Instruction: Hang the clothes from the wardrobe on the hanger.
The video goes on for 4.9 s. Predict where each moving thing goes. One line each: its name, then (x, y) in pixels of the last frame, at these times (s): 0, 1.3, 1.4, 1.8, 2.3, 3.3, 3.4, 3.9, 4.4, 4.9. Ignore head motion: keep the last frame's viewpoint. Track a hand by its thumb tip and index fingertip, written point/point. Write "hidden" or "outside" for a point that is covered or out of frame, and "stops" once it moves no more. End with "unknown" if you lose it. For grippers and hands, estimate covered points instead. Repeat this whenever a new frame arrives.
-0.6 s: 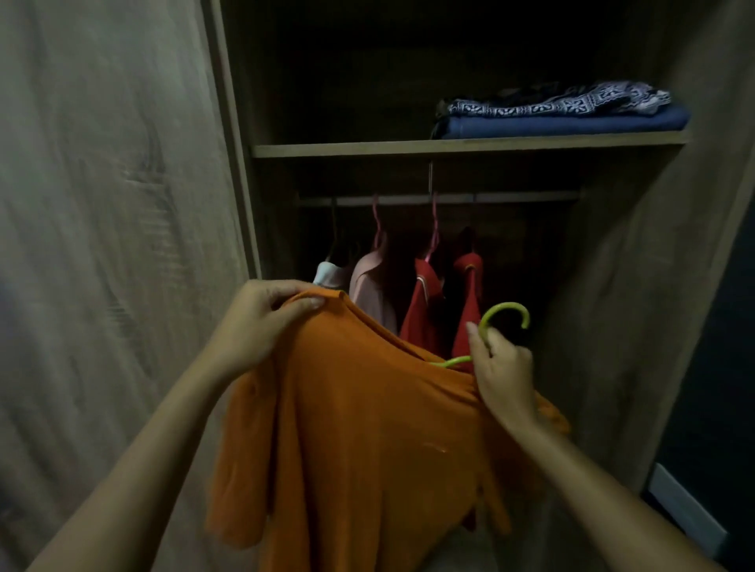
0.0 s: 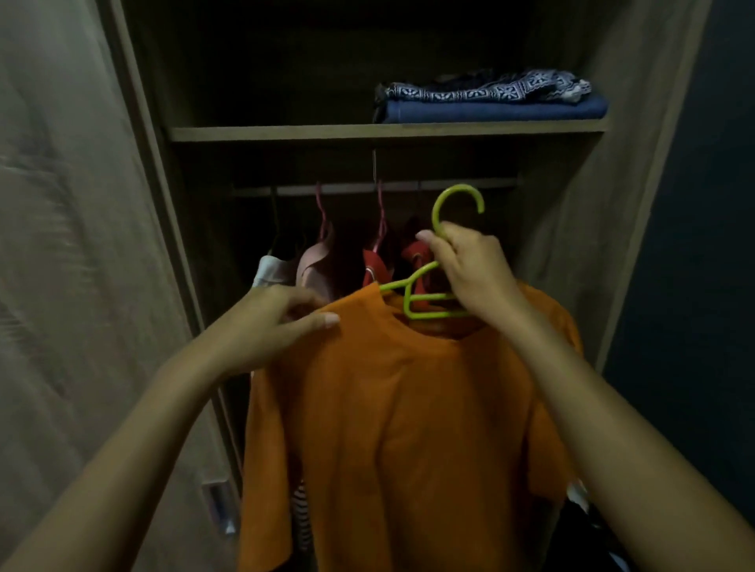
orange t-shirt: (413, 436) (491, 304) (481, 304) (478, 317) (490, 317) (456, 352) stops
lime green plastic hanger: (432, 265) (471, 204) (470, 205) (473, 220) stops
wooden sliding wardrobe door: (83, 307) (83, 307) (83, 307) (83, 307) (83, 307) (83, 307) (83, 307) outside (22, 355) (197, 322)
left hand: (336, 312)/(338, 314) (433, 285)/(423, 238) (431, 287)/(423, 238) (423, 316)/(412, 265) (420, 373)/(414, 331) (359, 425)/(360, 396) (307, 424)/(318, 392) (156, 385)/(134, 305) (207, 382)/(191, 303) (331, 362)/(323, 300)
right hand: (424, 231)/(444, 260) (474, 225)/(464, 234) (472, 224)/(461, 232) (481, 282)/(486, 256) (497, 386)/(491, 388) (434, 452)/(439, 436) (393, 453)/(401, 437) (191, 474)/(212, 432) (229, 478)/(252, 437) (306, 454)/(365, 424)

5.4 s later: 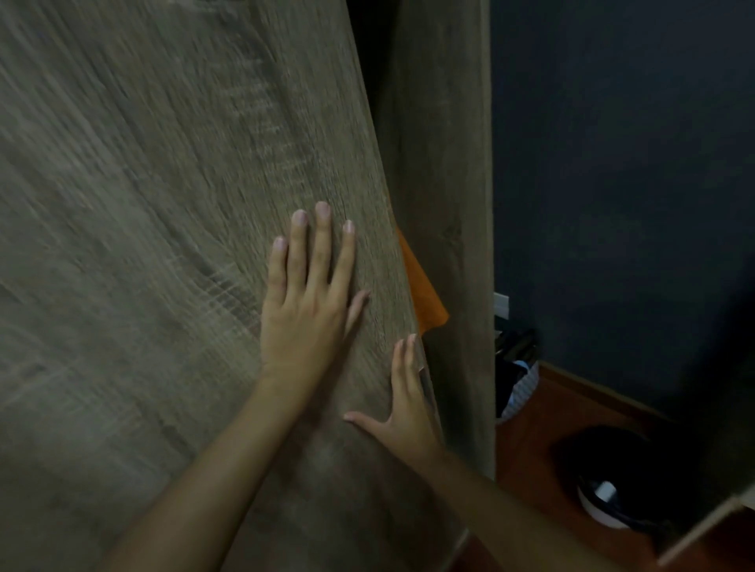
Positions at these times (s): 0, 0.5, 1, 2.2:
wooden sliding wardrobe door: (224, 295) (319, 243) (354, 227) (279, 303)
left hand: (367, 283)/(346, 219) (436, 232)/(424, 171) (455, 215)/(445, 159) (382, 387)/(341, 332)
right hand: (345, 412)/(406, 337) (404, 352)/(456, 288) (425, 338)/(470, 276) (466, 347)/(456, 294)

